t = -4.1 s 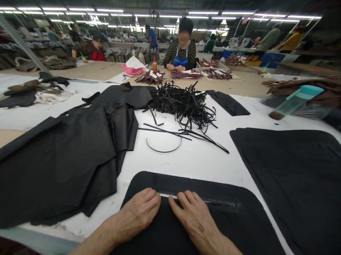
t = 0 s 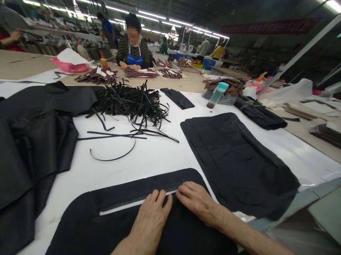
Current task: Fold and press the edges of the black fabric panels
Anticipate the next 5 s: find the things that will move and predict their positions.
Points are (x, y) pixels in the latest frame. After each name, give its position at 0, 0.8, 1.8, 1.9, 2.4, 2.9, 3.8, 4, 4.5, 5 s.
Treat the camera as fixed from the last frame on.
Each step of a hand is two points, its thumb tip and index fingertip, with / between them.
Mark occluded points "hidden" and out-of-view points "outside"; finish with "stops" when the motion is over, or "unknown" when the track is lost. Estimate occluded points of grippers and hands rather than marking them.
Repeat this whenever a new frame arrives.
black fabric panel with slit: (147, 221) (149, 219) (145, 224) (145, 226) (143, 228) (138, 229) (143, 231) (144, 230) (138, 229) (138, 222)
left hand: (159, 207)/(171, 195) (167, 205)/(178, 193) (156, 216)/(161, 201) (149, 222)/(152, 206) (74, 245)/(99, 223) (108, 235)/(123, 222) (121, 229)/(141, 205) (113, 232)/(132, 211) (83, 221)/(101, 219) (89, 212)/(102, 215)
right hand: (181, 200)/(180, 202) (189, 201)/(180, 193) (193, 202)/(179, 193) (195, 201)/(180, 193) (191, 194)/(188, 193) (134, 213)/(128, 218) (162, 212)/(149, 207) (171, 210)/(158, 204) (136, 210)/(129, 215) (118, 209)/(110, 214)

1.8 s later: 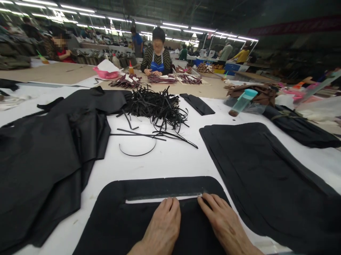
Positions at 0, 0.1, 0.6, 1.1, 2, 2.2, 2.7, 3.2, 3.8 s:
black fabric panel with slit: (164, 221) (164, 223) (163, 224) (160, 222) (162, 226) (163, 226) (161, 222) (159, 216) (161, 216)
left hand: (175, 216)/(180, 203) (168, 220)/(171, 206) (108, 221)/(127, 208) (134, 220)/(146, 213) (143, 219)/(160, 202) (137, 220)/(152, 205) (116, 203)/(129, 205) (120, 197)/(129, 202) (126, 197)/(129, 204)
right hand: (213, 211)/(198, 199) (215, 211)/(199, 199) (211, 203)/(208, 201) (156, 207)/(150, 211) (181, 213)/(169, 205) (190, 213)/(177, 205) (159, 204)/(152, 207) (141, 200)/(135, 203) (141, 194)/(138, 200)

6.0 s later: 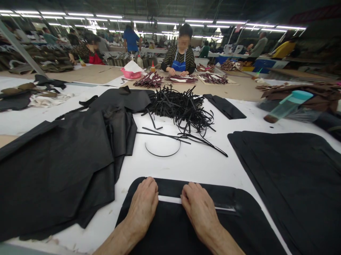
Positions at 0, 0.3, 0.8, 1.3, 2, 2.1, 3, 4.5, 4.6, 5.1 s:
left hand: (153, 192)/(158, 196) (161, 202)/(169, 197) (163, 206)/(179, 197) (143, 204)/(158, 197) (166, 209)/(180, 197) (167, 210)/(180, 198) (177, 214)/(189, 198) (206, 215)/(215, 201) (207, 216)/(217, 202) (210, 213)/(221, 201)
right hand: (187, 194)/(184, 200) (186, 193)/(184, 197) (188, 192)/(185, 197) (188, 193)/(186, 198) (202, 200)/(196, 193) (208, 201)/(206, 202) (218, 195)/(215, 202) (234, 203)/(230, 205) (234, 204)/(229, 204) (237, 206)/(234, 203)

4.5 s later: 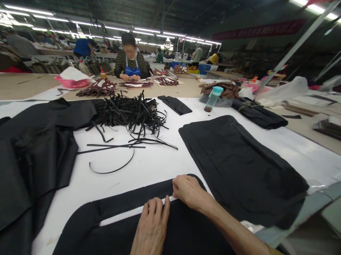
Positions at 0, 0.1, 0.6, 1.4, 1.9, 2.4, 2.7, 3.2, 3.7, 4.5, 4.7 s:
black fabric panel with slit: (147, 227) (146, 226) (147, 226) (148, 226) (146, 230) (144, 234) (144, 237) (142, 241) stops
left hand: (159, 215)/(167, 196) (160, 215)/(169, 197) (162, 211)/(171, 194) (166, 206)/(178, 190) (143, 217)/(153, 199) (140, 219)/(150, 202) (113, 234)/(126, 212) (75, 249)/(100, 219) (137, 233)/(151, 212) (123, 239)/(139, 217) (111, 250)/(128, 227)
right hand: (179, 192)/(177, 195) (179, 192)/(176, 194) (182, 193)/(180, 191) (185, 185)/(181, 189) (169, 195)/(174, 199) (174, 195)/(176, 194) (177, 193)/(178, 194) (179, 190)/(178, 193) (161, 223)/(151, 216) (186, 208)/(176, 207) (192, 209)/(175, 203)

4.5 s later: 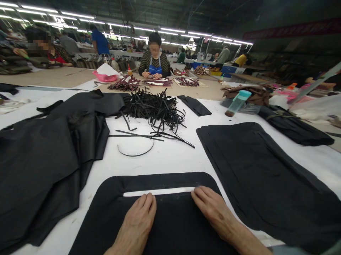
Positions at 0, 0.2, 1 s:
left hand: (143, 211)/(156, 198) (134, 216)/(147, 203) (102, 220)/(122, 201)
right hand: (201, 200)/(191, 197) (207, 202)/(191, 193) (134, 206)/(122, 199)

